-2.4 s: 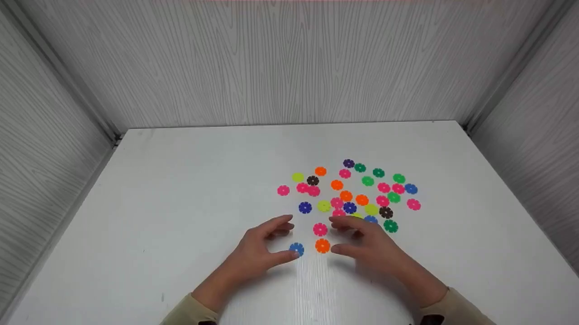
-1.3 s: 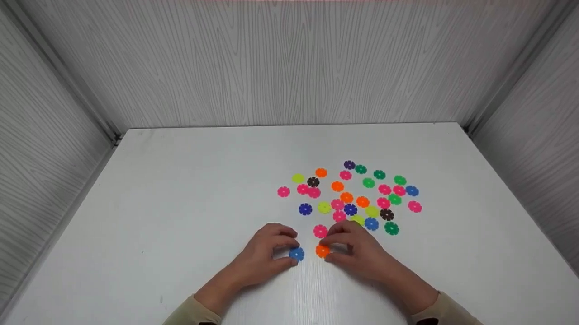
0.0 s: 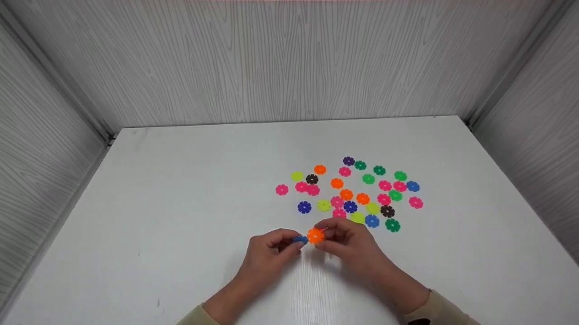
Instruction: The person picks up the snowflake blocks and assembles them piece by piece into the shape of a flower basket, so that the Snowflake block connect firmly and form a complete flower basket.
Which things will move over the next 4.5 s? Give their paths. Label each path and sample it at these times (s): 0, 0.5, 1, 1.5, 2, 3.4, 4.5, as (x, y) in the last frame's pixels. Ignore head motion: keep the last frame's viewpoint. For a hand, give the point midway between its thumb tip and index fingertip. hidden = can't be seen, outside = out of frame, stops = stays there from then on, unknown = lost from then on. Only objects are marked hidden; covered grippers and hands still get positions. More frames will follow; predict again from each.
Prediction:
light blue snowflake block: (299, 239) (301, 239) (303, 241) (304, 245) (293, 234) (292, 229) (302, 235)
orange snowflake block: (316, 236) (315, 238) (315, 239) (315, 244) (303, 229) (301, 223) (311, 229)
pink snowflake block: (319, 229) (319, 229) (319, 229) (319, 229) (319, 229) (318, 245) (319, 234)
left hand: (303, 236) (302, 235) (303, 238) (304, 241) (295, 231) (292, 226) (301, 230)
right hand: (312, 231) (312, 232) (311, 233) (309, 238) (319, 223) (311, 241) (312, 230)

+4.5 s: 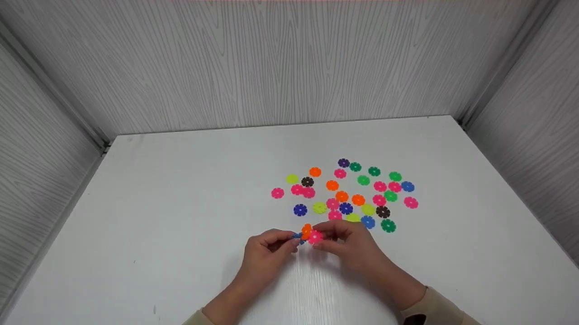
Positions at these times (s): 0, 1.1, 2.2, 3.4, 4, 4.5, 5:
light blue snowflake block: (298, 237) (294, 236) (287, 232) (298, 234) (303, 240) (305, 244) (302, 240)
orange snowflake block: (307, 231) (302, 230) (293, 224) (291, 226) (299, 232) (300, 237) (298, 233)
pink snowflake block: (315, 237) (308, 232) (300, 226) (300, 223) (308, 234) (309, 237) (307, 233)
light blue snowflake block: (367, 222) (367, 222) (363, 225) (320, 231) (316, 238) (316, 243) (314, 238)
right hand: (308, 233) (318, 223) (354, 220) (315, 226) (310, 233) (309, 239) (318, 230)

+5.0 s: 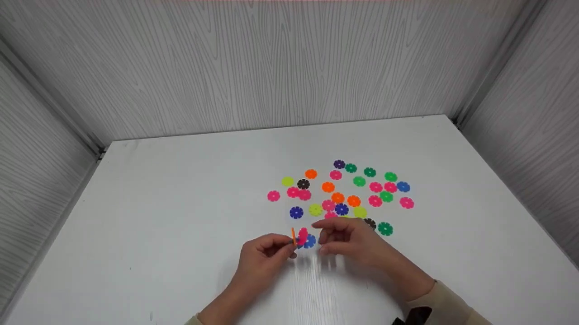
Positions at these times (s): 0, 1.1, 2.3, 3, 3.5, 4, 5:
light blue snowflake block: (299, 243) (290, 235) (296, 240) (298, 247) (289, 237) (288, 233) (294, 236)
orange snowflake block: (294, 236) (283, 229) (286, 236) (288, 242) (278, 234) (276, 229) (281, 236)
pink snowflake block: (303, 236) (292, 227) (294, 230) (296, 238) (285, 228) stops
light blue snowflake block: (309, 240) (300, 230) (303, 232) (306, 239) (295, 228) (292, 223) (293, 223)
dark brown snowflake block: (369, 224) (366, 225) (309, 239) (311, 246) (304, 232) (299, 232) (298, 227)
dark green snowflake block: (385, 229) (385, 229) (385, 229) (385, 229) (385, 229) (385, 228) (333, 230)
left hand: (293, 240) (285, 233) (293, 236) (297, 241) (286, 233) (280, 223) (285, 230)
right hand: (315, 232) (357, 221) (307, 232) (306, 239) (342, 208) (375, 218) (326, 225)

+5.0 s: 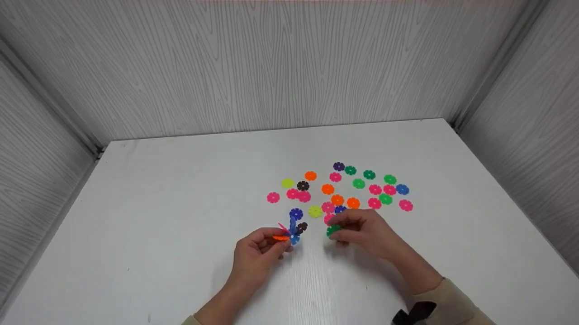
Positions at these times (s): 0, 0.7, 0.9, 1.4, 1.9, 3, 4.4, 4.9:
orange snowflake block: (281, 238) (287, 244) (287, 243) (289, 247) (289, 246) (289, 249) (282, 241) (284, 242)
pink snowflake block: (284, 228) (288, 234) (287, 234) (289, 239) (289, 239) (289, 241) (282, 234) (283, 234)
dark green snowflake block: (334, 232) (315, 238) (314, 239) (315, 239) (315, 238) (317, 238) (305, 230) (305, 231)
left hand: (285, 232) (291, 236) (291, 236) (296, 242) (295, 242) (295, 245) (288, 236) (289, 237)
right hand: (326, 227) (311, 233) (311, 234) (312, 234) (313, 234) (315, 234) (343, 217) (341, 221)

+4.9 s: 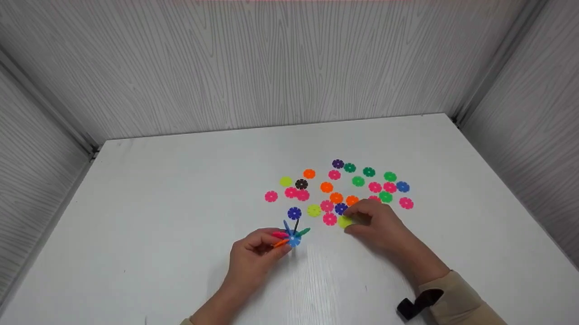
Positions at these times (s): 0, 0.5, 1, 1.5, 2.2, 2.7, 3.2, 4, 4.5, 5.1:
light blue snowflake block: (293, 239) (296, 242) (297, 242) (299, 240) (302, 249) (303, 247) (307, 245) (294, 239) (294, 238) (298, 242)
orange snowflake block: (281, 243) (284, 246) (286, 248) (291, 249) (296, 256) (294, 256) (297, 257) (289, 250) (291, 251) (296, 254)
pink snowflake block: (280, 235) (282, 237) (283, 241) (286, 242) (290, 250) (289, 250) (296, 249) (283, 243) (284, 244) (288, 247)
light blue snowflake block: (287, 227) (288, 230) (288, 231) (289, 232) (291, 241) (292, 240) (293, 242) (281, 237) stops
yellow snowflake block: (345, 221) (344, 225) (314, 241) (312, 238) (310, 243) (312, 242) (314, 238) (304, 232) (303, 230) (308, 233)
yellow snowflake block: (355, 215) (355, 215) (355, 215) (355, 215) (355, 215) (355, 215) (355, 215) (353, 216) (345, 225) (310, 240)
right hand: (340, 220) (338, 222) (311, 235) (310, 233) (308, 237) (309, 235) (311, 232) (350, 210) (339, 220) (308, 235)

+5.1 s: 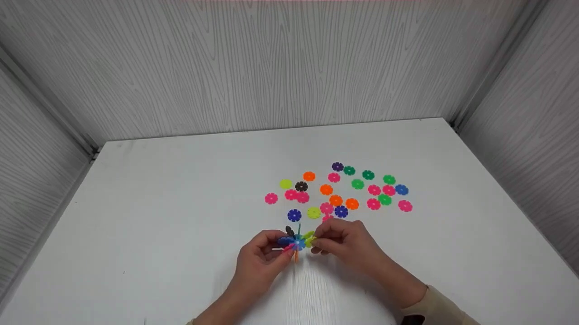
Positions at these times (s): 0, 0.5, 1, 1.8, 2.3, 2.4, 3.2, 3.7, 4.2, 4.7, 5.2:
orange snowflake block: (296, 255) (299, 260) (293, 252) (292, 251) (292, 252) (292, 252) (303, 247) (299, 250) (303, 249) (306, 250) (308, 247)
yellow snowflake block: (311, 241) (310, 244) (304, 236) (304, 234) (303, 235) (303, 235) (308, 229) stops
pink snowflake block: (327, 218) (327, 218) (327, 218) (330, 229) (332, 231) (333, 232) (311, 235) stops
left hand: (290, 238) (294, 243) (287, 237) (286, 235) (285, 235) (285, 235) (289, 236) (287, 237) (290, 239) (292, 241) (284, 228)
right hand: (308, 237) (307, 242) (325, 221) (324, 224) (326, 228) (326, 229) (307, 232) stops

